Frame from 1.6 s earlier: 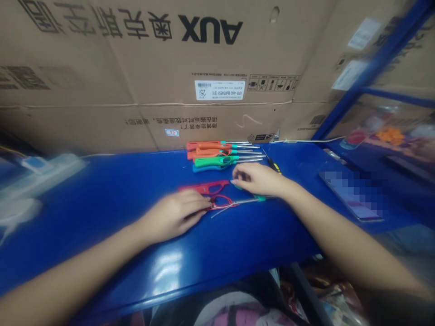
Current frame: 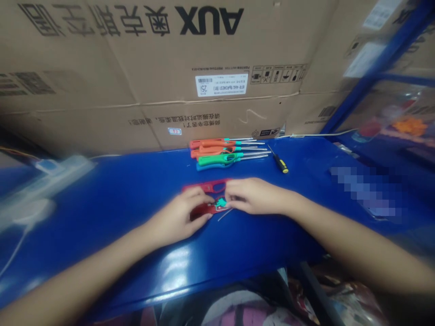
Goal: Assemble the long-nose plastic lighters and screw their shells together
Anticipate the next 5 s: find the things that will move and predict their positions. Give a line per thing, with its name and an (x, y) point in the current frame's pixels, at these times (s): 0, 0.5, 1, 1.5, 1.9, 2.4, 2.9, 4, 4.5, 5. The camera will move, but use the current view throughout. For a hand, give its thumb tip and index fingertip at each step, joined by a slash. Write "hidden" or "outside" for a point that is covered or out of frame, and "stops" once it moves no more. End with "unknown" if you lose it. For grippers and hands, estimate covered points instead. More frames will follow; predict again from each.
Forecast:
right hand: (229, 205)/(231, 206) (227, 207)/(231, 209) (227, 206)/(231, 210) (229, 207)/(231, 210) (228, 208)/(229, 209) (223, 211)/(215, 201) (228, 213)/(212, 199) (232, 203)/(230, 205) stops

